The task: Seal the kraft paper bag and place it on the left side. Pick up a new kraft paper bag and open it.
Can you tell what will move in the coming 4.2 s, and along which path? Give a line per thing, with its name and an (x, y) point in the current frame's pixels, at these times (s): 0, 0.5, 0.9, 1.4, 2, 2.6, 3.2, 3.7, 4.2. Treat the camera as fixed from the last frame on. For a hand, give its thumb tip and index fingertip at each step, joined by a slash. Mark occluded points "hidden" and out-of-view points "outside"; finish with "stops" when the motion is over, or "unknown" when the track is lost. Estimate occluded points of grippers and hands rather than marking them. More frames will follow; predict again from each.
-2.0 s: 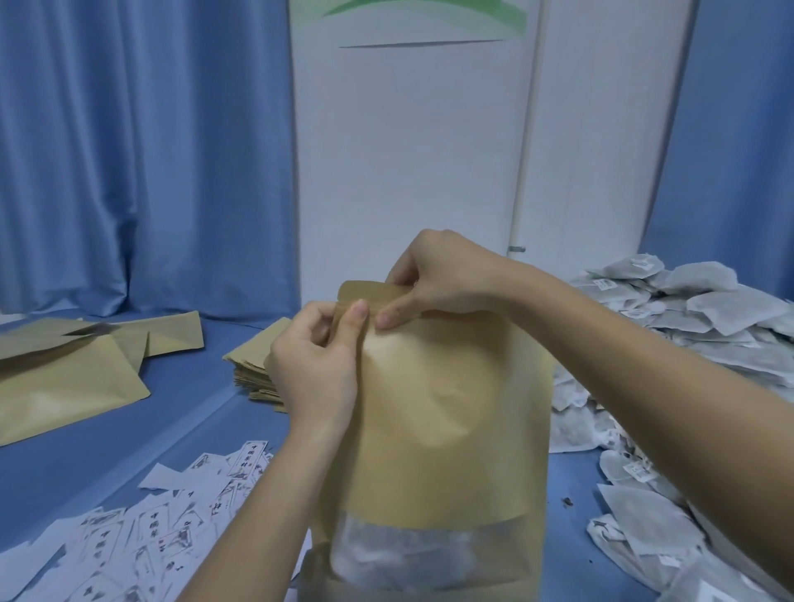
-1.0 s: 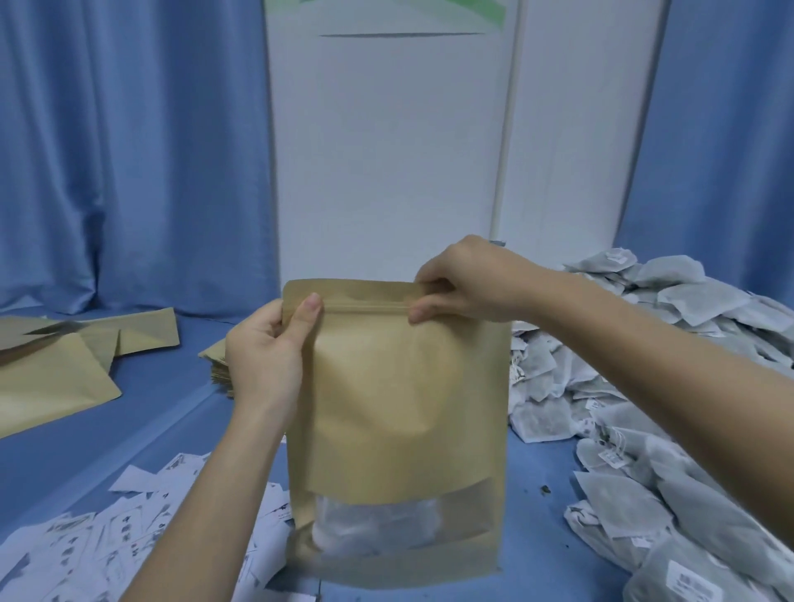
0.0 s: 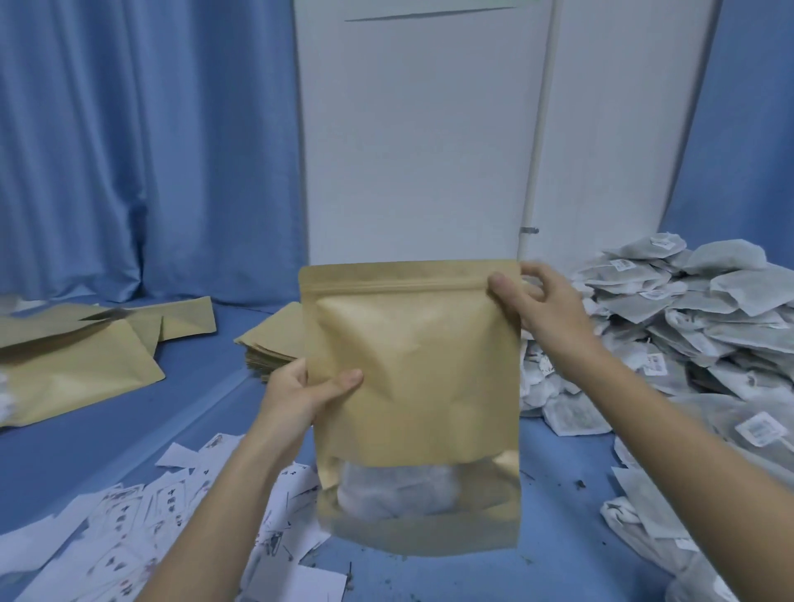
kraft paper bag with window: (416, 403) (355, 393) (82, 278) (74, 370) stops
kraft paper bag with window: (275, 330) (275, 330) (275, 330) (324, 340) (256, 315) (344, 378) (378, 405) (406, 381) (465, 369)
left hand: (369, 379)/(354, 363) (261, 353)/(316, 364) (148, 336)/(169, 348) (244, 358)/(254, 372) (273, 337)/(276, 323) (379, 475)/(363, 361) (382, 336)/(384, 365) (390, 358)/(397, 364) (426, 353)/(440, 364)
right hand: (485, 280)/(493, 273) (424, 382)/(409, 380) (213, 259)/(226, 280) (316, 375)/(327, 344) (295, 358)/(289, 338) (388, 346)/(390, 349) (381, 375)/(379, 379) (409, 373)/(402, 384) (473, 363)/(476, 335)

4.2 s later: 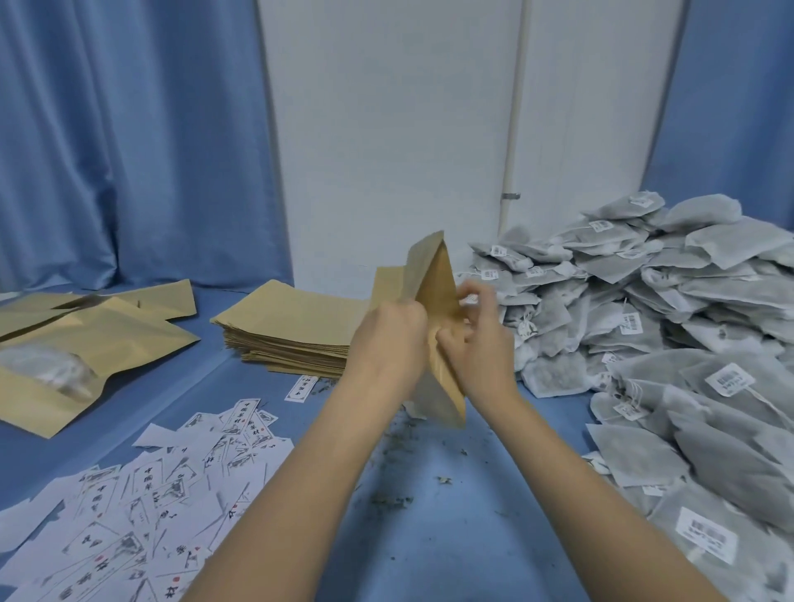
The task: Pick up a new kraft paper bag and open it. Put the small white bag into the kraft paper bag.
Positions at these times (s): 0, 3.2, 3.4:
kraft paper bag with window: (424, 329) (429, 382) (440, 389)
left hand: (394, 318)/(408, 328) (454, 420)/(466, 339) (466, 428)/(478, 347)
right hand: (443, 327)/(445, 298) (520, 386)/(514, 387) (589, 433)/(609, 413)

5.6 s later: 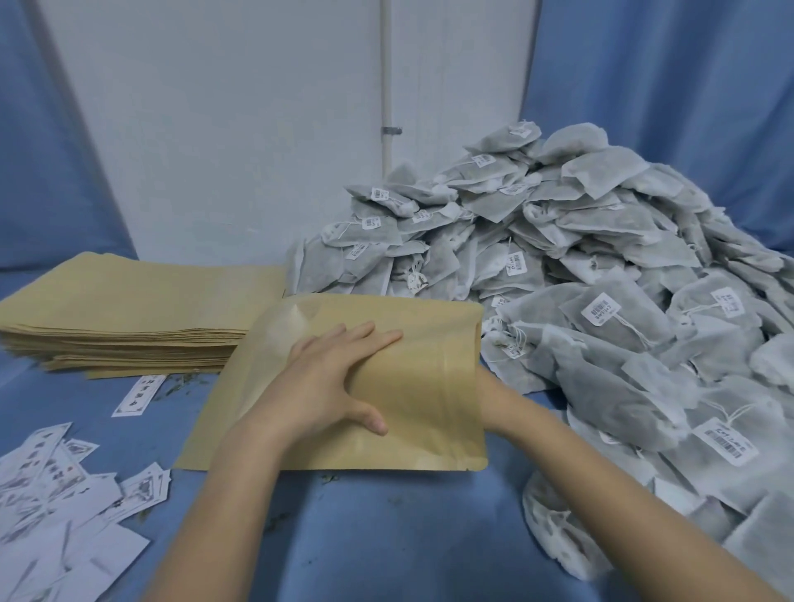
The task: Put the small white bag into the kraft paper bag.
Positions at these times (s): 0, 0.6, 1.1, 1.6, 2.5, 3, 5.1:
kraft paper bag with window: (347, 385) (346, 394) (346, 390) (383, 389) (392, 391) (394, 407) (421, 376)
small white sachet: (564, 528) (570, 500) (529, 376) hidden hidden hidden hidden
small white sachet: (614, 391) (614, 391) (614, 391) (614, 391) (583, 347) hidden hidden
left hand: (391, 429)/(407, 322) (397, 440)/(413, 335) (394, 432)/(407, 323) (440, 428)/(452, 330) (448, 427)/(451, 328) (469, 434)/(474, 342) (496, 384)/(514, 310)
right hand: (426, 382)/(406, 366) (546, 476)/(514, 448) (496, 352)/(507, 340) (475, 367)/(470, 379) (533, 343)/(574, 326) (480, 359)/(468, 363) unknown

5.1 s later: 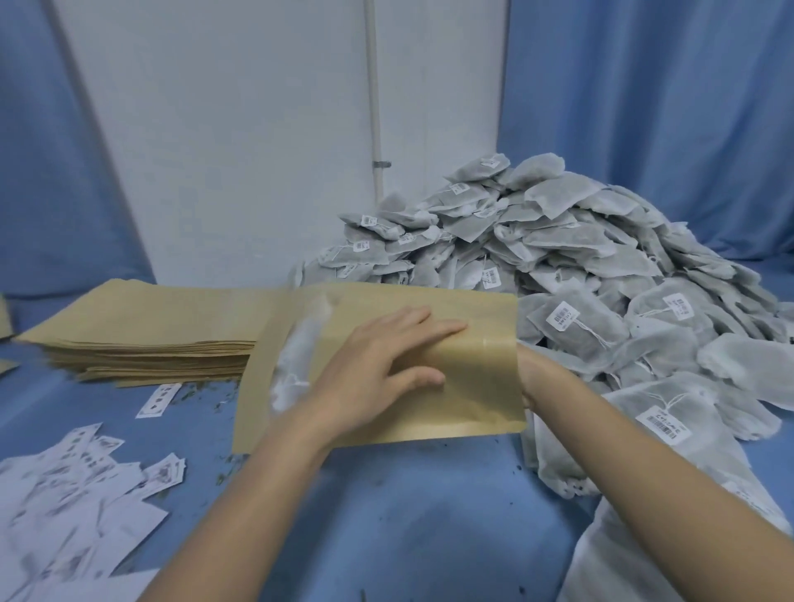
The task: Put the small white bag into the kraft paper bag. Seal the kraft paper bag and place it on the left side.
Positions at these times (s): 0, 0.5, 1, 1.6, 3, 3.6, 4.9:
kraft paper bag with window: (385, 366) (210, 359) outside outside outside outside (286, 368)
left hand: (445, 371)/(458, 311) (300, 310)/(328, 276) outside outside outside outside (160, 215)/(182, 242)

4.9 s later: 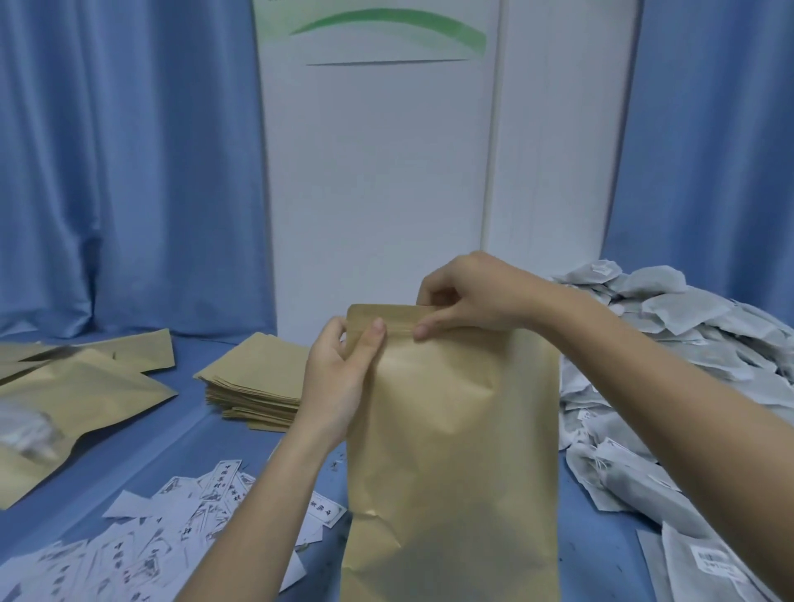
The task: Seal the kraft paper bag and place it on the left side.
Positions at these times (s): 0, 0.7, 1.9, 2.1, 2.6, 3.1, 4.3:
kraft paper bag with window: (453, 453) (441, 455) (446, 455) (447, 454) (464, 454) (451, 460) (181, 307)
left hand: (382, 318)/(378, 333) (376, 312)/(373, 341) (370, 329)/(342, 344) (386, 328)/(366, 327) (381, 334)/(363, 344) (388, 347)/(364, 329) (159, 377)/(222, 364)
right hand: (409, 335)/(428, 322) (374, 336)/(401, 321) (466, 339)/(518, 316) (448, 342)/(481, 320) (380, 350)/(439, 322) (449, 291)/(509, 322) (262, 314)/(246, 316)

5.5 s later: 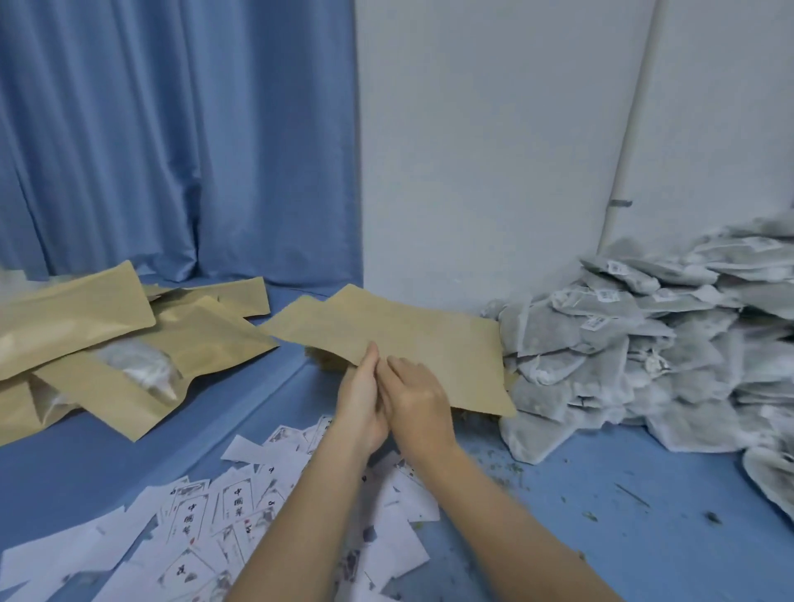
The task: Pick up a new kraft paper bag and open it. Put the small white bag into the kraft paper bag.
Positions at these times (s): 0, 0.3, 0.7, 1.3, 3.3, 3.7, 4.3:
kraft paper bag: (391, 344) (384, 282) (485, 391) (476, 473) (718, 444) (655, 445) (667, 493)
left hand: (378, 342)/(399, 351) (375, 344)/(388, 336) (371, 455)/(415, 358) (523, 367)/(468, 354) (792, 557)/(752, 551) (694, 493)/(736, 390) (723, 498)/(722, 428)
right hand: (386, 383)/(381, 377) (400, 355)/(381, 331) (536, 329)/(539, 351) (526, 402)/(529, 421) unknown

